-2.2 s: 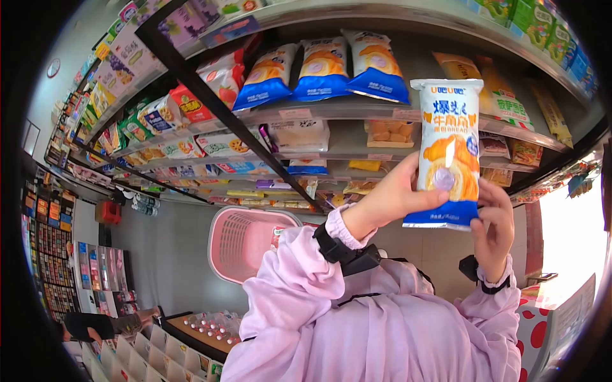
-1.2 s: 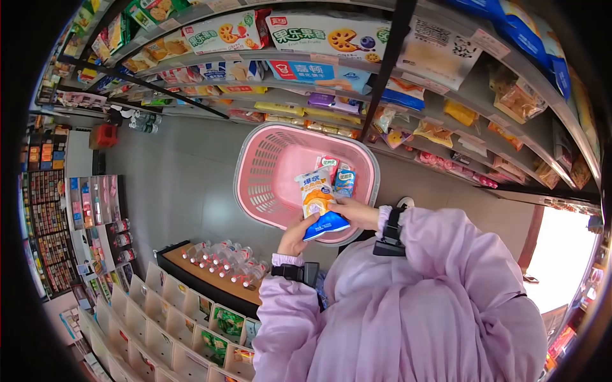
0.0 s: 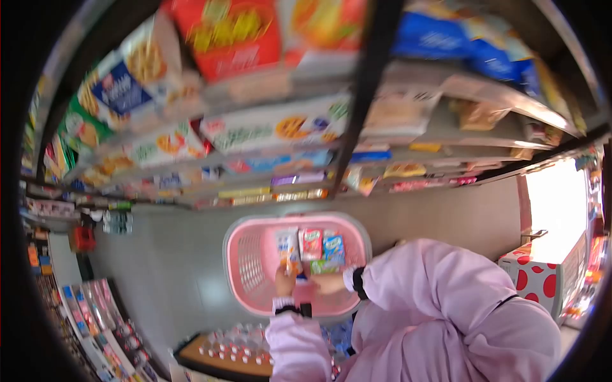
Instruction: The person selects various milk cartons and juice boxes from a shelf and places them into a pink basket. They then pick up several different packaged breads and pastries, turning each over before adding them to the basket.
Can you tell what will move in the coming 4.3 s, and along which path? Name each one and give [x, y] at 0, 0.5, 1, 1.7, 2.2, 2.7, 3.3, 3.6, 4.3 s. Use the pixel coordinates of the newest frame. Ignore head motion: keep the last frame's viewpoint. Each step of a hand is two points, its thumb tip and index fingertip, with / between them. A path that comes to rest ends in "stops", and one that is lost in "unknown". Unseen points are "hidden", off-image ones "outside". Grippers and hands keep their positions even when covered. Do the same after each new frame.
orange pork floss bread packet: [547, 80] [547, 80] [547, 80] [549, 83] [565, 95] [569, 135] [496, 215] [395, 271] [311, 260]
left hand: [294, 268]/[290, 265] [381, 254]/[377, 241] [557, 169]/[557, 153] [566, 95]/[549, 78] [575, 96]/[568, 98] [579, 168]/[571, 139] [508, 256]/[489, 214] [384, 287]/[381, 267] [297, 262]/[302, 260]
right hand: [318, 292]/[316, 288] [438, 246]/[428, 238] [587, 153]/[586, 144] [569, 112]/[565, 111] [586, 123]/[582, 119] [582, 177]/[584, 163] [518, 237]/[505, 198] [423, 288]/[405, 256] [315, 273]/[309, 266]

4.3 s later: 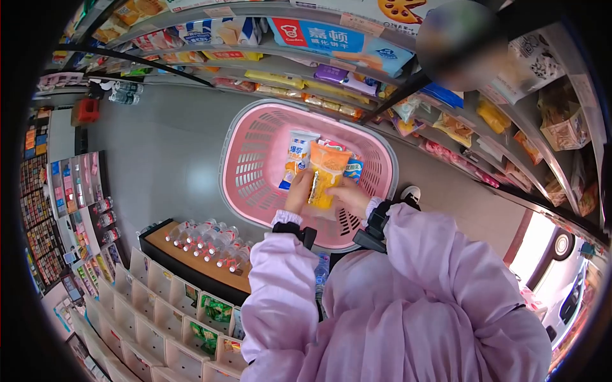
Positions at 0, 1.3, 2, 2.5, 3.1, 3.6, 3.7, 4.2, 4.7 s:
orange pork floss bread packet: [326, 175] hidden hidden hidden hidden hidden hidden [349, 171] [349, 171]
triangular pizza bread packet: hidden hidden hidden hidden hidden hidden hidden [561, 248] [357, 225]
left hand: [309, 172]/[314, 172] [502, 233]/[503, 208] unknown
right hand: [326, 192]/[322, 181] [547, 256]/[542, 236] unknown

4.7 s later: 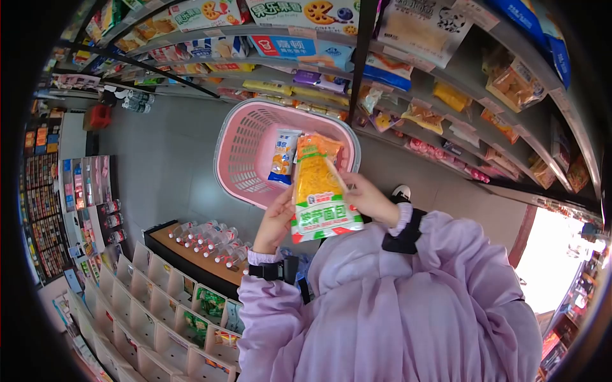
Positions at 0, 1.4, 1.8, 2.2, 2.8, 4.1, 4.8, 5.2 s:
triangular pizza bread packet: [320, 194] [287, 159] [282, 156] stops
left hand: [296, 207]/[297, 187] [274, 164]/[278, 151] [292, 173]/[296, 163] [408, 183]/[410, 169] [581, 223]/[588, 213] unknown
right hand: [346, 198]/[339, 180] [290, 185]/[292, 178] [327, 196]/[322, 193] [471, 196]/[462, 185] [603, 221]/[604, 208] unknown

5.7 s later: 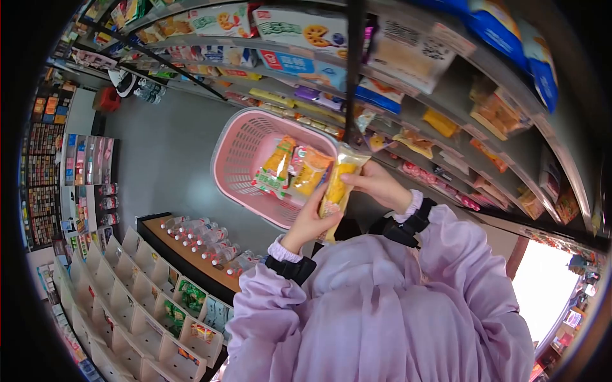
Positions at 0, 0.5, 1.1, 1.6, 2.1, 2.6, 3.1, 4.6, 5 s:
long narrow yellow pastry packet: [338, 191] [283, 162] [295, 162] [290, 172] stops
orange burger packet: [565, 206] [565, 206] [565, 206] [565, 206] [565, 206] [565, 206] [565, 206] [558, 227] [523, 243]
left hand: [341, 215]/[332, 183] [282, 173]/[278, 158] [293, 178]/[290, 162] [320, 187]/[323, 178] [462, 253]/[467, 242] [494, 270]/[498, 260] [543, 250]/[546, 244] [563, 230]/[564, 217] [530, 244]/[529, 228]
right hand: [345, 177]/[337, 168] [287, 144]/[288, 142] [303, 169]/[308, 160] [374, 209]/[369, 203] [501, 269]/[496, 256] [522, 288]/[520, 278] [547, 268]/[545, 260] [567, 245]/[566, 240] [536, 262]/[538, 255]

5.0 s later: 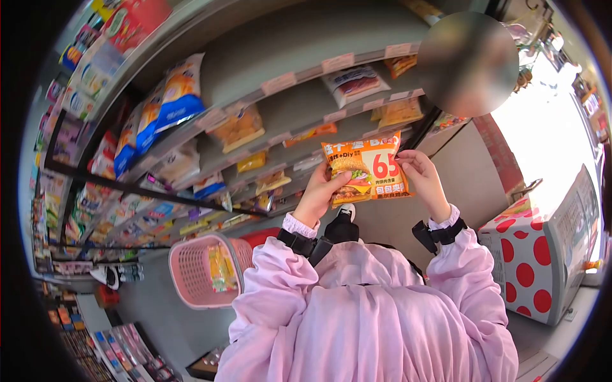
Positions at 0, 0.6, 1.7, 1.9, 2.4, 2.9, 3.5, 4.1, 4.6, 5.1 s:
orange burger packet: [367, 170] [259, 245] [205, 266] stops
white and purple sandwich cake packet: [356, 84] [356, 84] [356, 84] [356, 84] [356, 84] [356, 84] [356, 84] [361, 87] [324, 132] [220, 241]
left hand: [347, 172]/[345, 158] [241, 255]/[241, 245] [198, 277]/[202, 273] [199, 273]/[203, 269] [202, 280]/[205, 279] [227, 236]/[230, 230] [329, 102]/[325, 91] [334, 89]/[338, 88] [296, 151]/[300, 144] [209, 259]/[214, 253]
right hand: [403, 165]/[400, 156] [265, 250]/[268, 233] [195, 259]/[200, 257] [196, 258]/[196, 248] [209, 265]/[211, 262] [246, 220]/[247, 216] [398, 83]/[399, 78] [383, 70]/[382, 72] [364, 125]/[360, 128] [230, 232]/[232, 232]

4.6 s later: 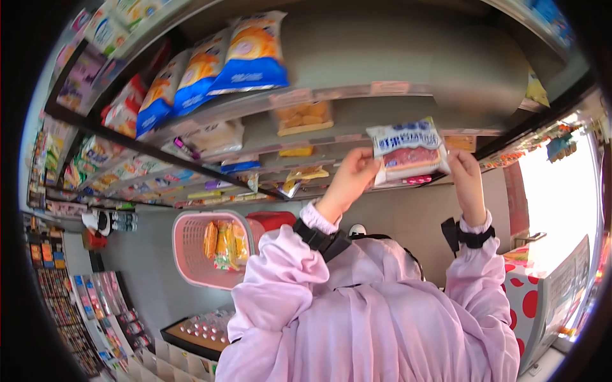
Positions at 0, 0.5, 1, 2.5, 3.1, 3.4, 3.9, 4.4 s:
white and purple sandwich cake packet: [408, 151] [247, 230] [210, 257] hidden hidden [222, 246] stops
cream pouch of mini cakes: [304, 117] [304, 117] [304, 117] [304, 117] [304, 123] [299, 135] [270, 215] [232, 250]
left hand: [378, 162]/[380, 155] [229, 246]/[235, 241] [203, 273]/[206, 270] [252, 185]/[256, 175] [277, 120]/[275, 120] [269, 142]/[269, 141] [250, 236]/[251, 235] [223, 268]/[224, 268]
right hand: [450, 158]/[444, 159] [266, 226]/[267, 226] [215, 244]/[218, 247] [315, 170]/[314, 164] [333, 114]/[335, 113] [332, 125]/[333, 124] [292, 222]/[295, 222] [241, 256]/[244, 250]

